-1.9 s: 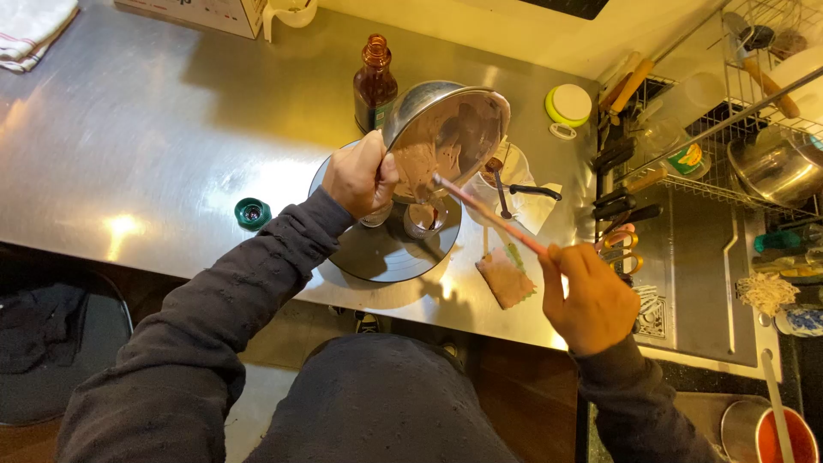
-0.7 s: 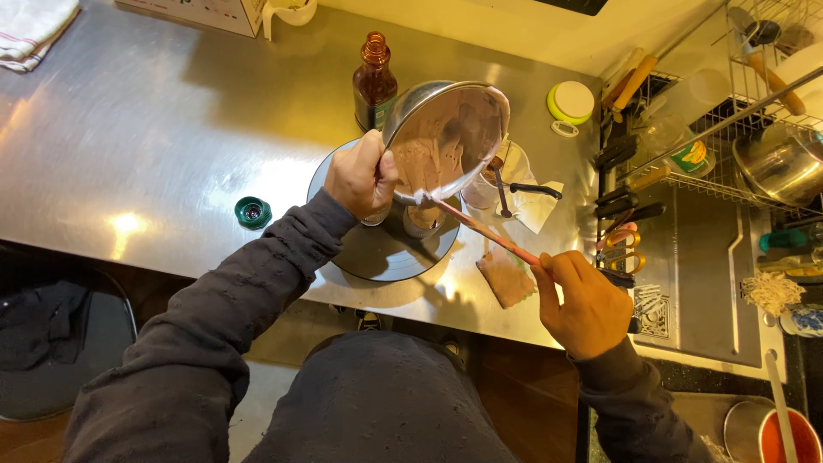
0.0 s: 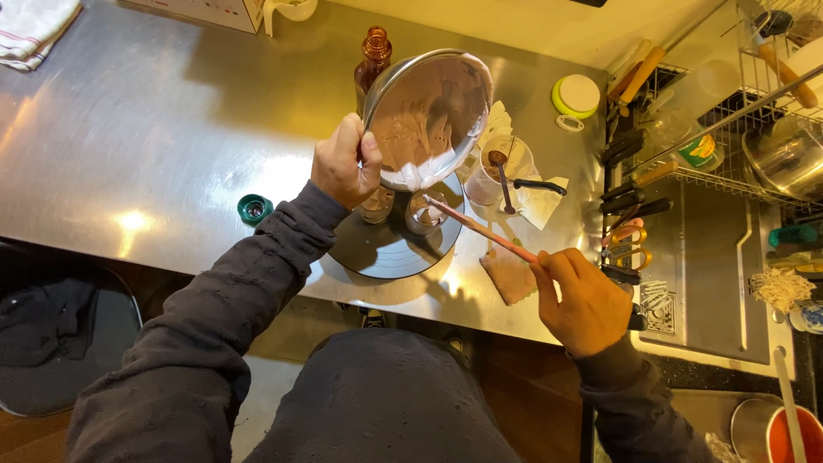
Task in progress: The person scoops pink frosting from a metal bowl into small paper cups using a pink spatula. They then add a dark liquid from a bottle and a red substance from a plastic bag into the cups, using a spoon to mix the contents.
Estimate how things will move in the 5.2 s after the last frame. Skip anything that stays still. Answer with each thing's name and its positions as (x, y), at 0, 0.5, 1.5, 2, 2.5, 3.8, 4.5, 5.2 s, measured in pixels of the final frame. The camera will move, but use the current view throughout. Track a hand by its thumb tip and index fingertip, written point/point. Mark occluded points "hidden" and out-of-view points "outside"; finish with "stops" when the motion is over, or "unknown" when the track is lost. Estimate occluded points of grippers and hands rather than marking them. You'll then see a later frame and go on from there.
metal bowl of pink frosting: (428, 121) (403, 107) (366, 103) (369, 112) (371, 117) (348, 96) (428, 73) (431, 72)
pink spatula: (476, 226) (498, 177) (457, 156) (441, 141) (432, 194) (432, 189) (463, 139) (462, 163)
left hand: (368, 138)/(363, 152) (339, 102)/(340, 124) (314, 135)/(309, 153) (316, 153)/(313, 165) (322, 153)/(317, 168) (295, 133)/(295, 148) (378, 92)/(371, 106) (382, 94)/(375, 104)
right hand: (534, 260)/(543, 274) (553, 217)/(565, 223) (499, 187)/(519, 195) (489, 176)/(504, 183) (478, 221)/(489, 228) (488, 209)/(499, 216) (507, 161)/(520, 169) (513, 182)/(525, 191)

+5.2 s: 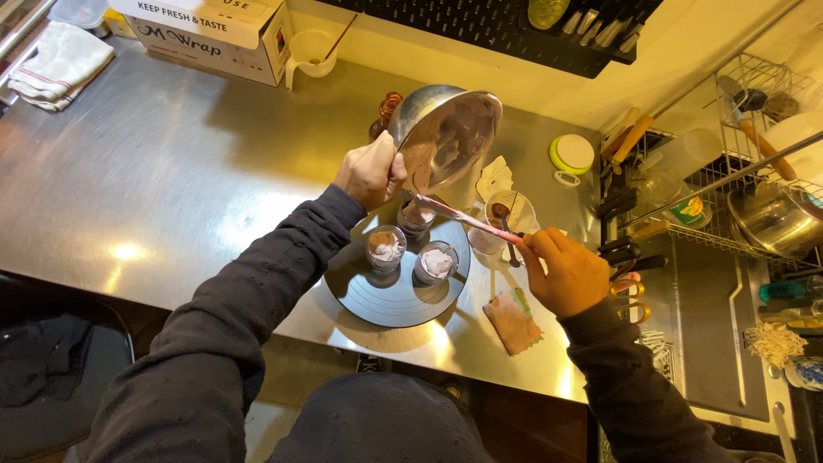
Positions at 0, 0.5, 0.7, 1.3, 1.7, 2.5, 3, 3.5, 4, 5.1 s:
metal bowl of pink frosting: (445, 139) (417, 124) (420, 132) (475, 172) (473, 187) (453, 182) (439, 178) (359, 146) (272, 169) (280, 174)
pink spatula: (471, 221) (473, 217) (491, 203) (514, 222) (502, 256) (493, 276) (510, 263) (415, 168) (297, 157) (287, 206)
left hand: (399, 157)/(391, 164) (372, 142)/(366, 153) (373, 147)/(366, 158) (414, 192)/(406, 200) (415, 203)/(406, 211) (401, 200)/(393, 210) (387, 190)/(381, 204) (288, 151)/(291, 173) (227, 191)/(241, 201) (289, 309)/(295, 309)
right hand: (519, 241)/(530, 250) (522, 239)/(534, 250) (545, 229)/(558, 242) (555, 253)/(566, 262) (544, 287)/(550, 295) (541, 303)/(549, 310) (560, 292)/(568, 298) (450, 161)/(464, 158) (318, 130)/(318, 116) (427, 309)/(453, 299)

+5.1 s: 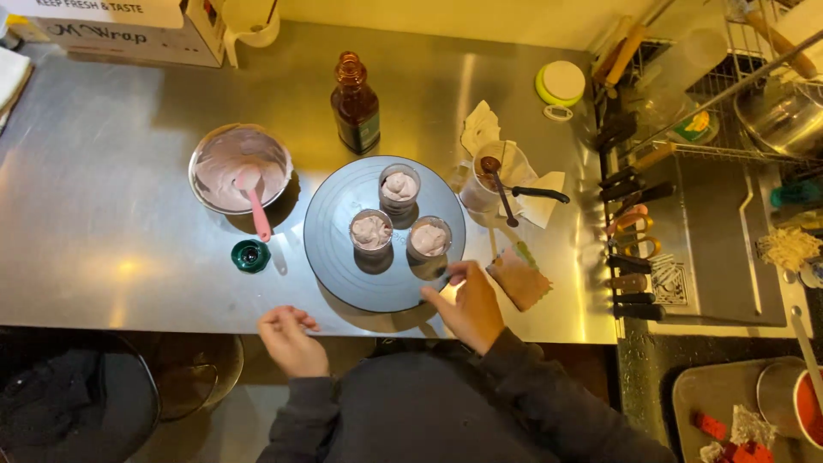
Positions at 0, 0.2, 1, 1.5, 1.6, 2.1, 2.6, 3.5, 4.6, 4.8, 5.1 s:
small clear cup of pink frosting: (428, 240) (433, 239) (551, 279) (544, 275) (548, 274) (536, 266) stops
small clear cup of pink frosting: (370, 234) (370, 234) (361, 234) (375, 239) (393, 244) (479, 274) (487, 282) (487, 287) (471, 290) stops
left hand: (282, 314)/(288, 312) (358, 280)/(340, 272) (405, 248)/(353, 224) (418, 245)/(376, 230) (440, 250)/(394, 233) (524, 284)/(488, 257) (527, 292)/(496, 266) (525, 297)/(496, 274) (511, 303)/(481, 278) stops
right hand: (424, 290)/(450, 273) (409, 263)/(448, 218) (520, 285)/(544, 268) (520, 284)/(537, 265) (518, 281)/(547, 256) (512, 277)/(536, 250) (516, 276)/(546, 247) (514, 275)/(538, 246) (508, 274)/(534, 243) stops

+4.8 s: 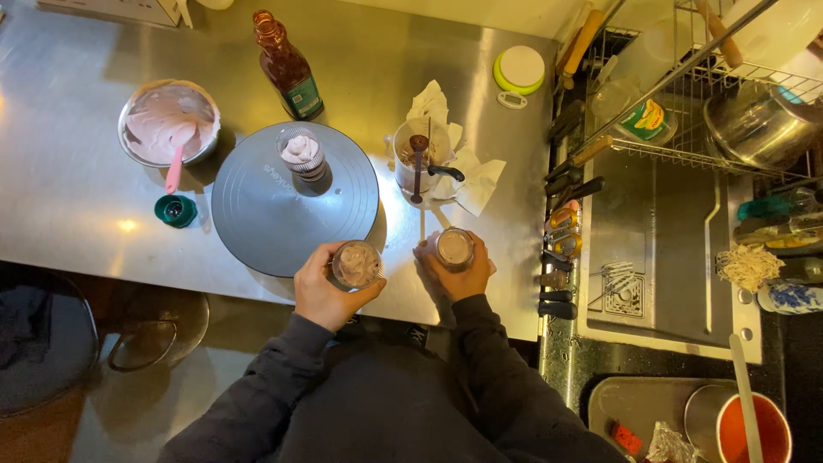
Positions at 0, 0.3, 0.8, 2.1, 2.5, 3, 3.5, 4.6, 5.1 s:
small clear cup of pink frosting: (453, 248) (449, 247) (449, 247) (448, 245) (447, 248) (447, 247) (445, 248) (266, 203) (265, 199)
small clear cup of pink frosting: (356, 265) (351, 265) (343, 266) (334, 262) (330, 265) (331, 265) (325, 266) (219, 271) (369, 267)
left hand: (381, 278)/(353, 250) (374, 277)/(348, 251) (364, 279)/(338, 253) (357, 272)/(330, 248) (354, 274)/(326, 252) (355, 275)/(327, 253) (351, 276)/(322, 254) (254, 277)/(207, 262) (392, 288)/(358, 251)
right hand: (423, 256)/(459, 229) (418, 251)/(450, 231) (419, 255)/(456, 231) (421, 252)/(456, 230) (415, 255)/(452, 230) (414, 255)/(451, 231) (412, 255)/(448, 232) (265, 230)/(306, 177) (358, 288)/(375, 247)

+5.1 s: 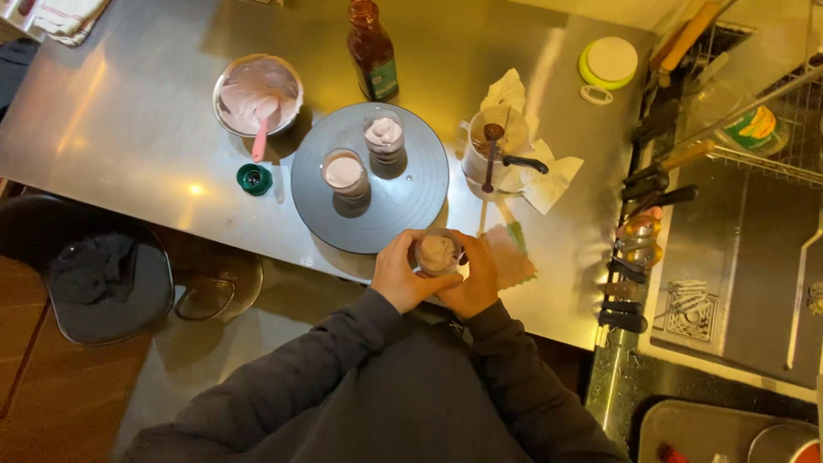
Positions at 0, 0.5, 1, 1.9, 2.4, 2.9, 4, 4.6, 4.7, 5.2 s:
small clear cup of pink frosting: (345, 176) (353, 177) (325, 156) (333, 168) (338, 168) (340, 167) (339, 170) (343, 153) stops
small clear cup of pink frosting: (436, 253) (530, 248) (518, 249) (521, 254) (526, 247) (520, 252) (520, 244) (525, 243) (519, 239) (532, 244)
left hand: (458, 277)/(427, 236) (380, 200)/(320, 174) (331, 166)/(303, 143) (359, 176)/(307, 166) (362, 181)/(305, 149) (360, 190)/(294, 154) (350, 189)/(298, 155) (370, 199)/(334, 178) (384, 200)/(352, 179) (356, 207)/(330, 196)
right hand: (423, 272)/(444, 234) (497, 255)/(535, 236) (487, 256)/(528, 235) (486, 255)/(527, 237) (488, 251)/(529, 232) (484, 252)/(526, 234) (485, 248)/(527, 223) (492, 243)/(533, 224) (478, 243)/(517, 223) (534, 226)/(517, 220)

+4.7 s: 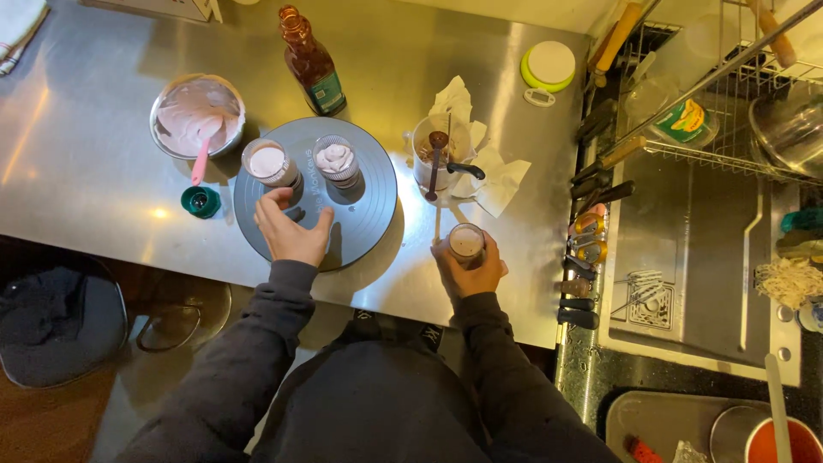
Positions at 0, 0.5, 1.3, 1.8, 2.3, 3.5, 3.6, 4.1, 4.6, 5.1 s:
small clear cup of pink frosting: (465, 244) (473, 249) (475, 239) (467, 244) (337, 168) (322, 154) stops
small clear cup of pink frosting: (336, 162) (336, 162) (329, 153) (326, 151) (233, 246) (453, 249) (466, 246) (473, 241) (473, 241) (468, 248)
left hand: (326, 214)/(289, 196) (299, 224)/(271, 214) (361, 185)/(307, 155) (355, 169)/(315, 148) (310, 254)/(256, 236) (432, 291)/(403, 240) (426, 296)/(402, 249) (391, 295)/(375, 263) (383, 282)/(369, 257) (361, 276)/(345, 256)
right hand: (428, 252)/(464, 229) (475, 231)/(461, 226) (448, 241)/(482, 223) (440, 243)/(472, 224) (322, 189)/(348, 146) (429, 258)/(467, 233) (425, 249)/(466, 230) (442, 246)/(480, 229) (437, 254)/(480, 232) (432, 252)/(474, 234)

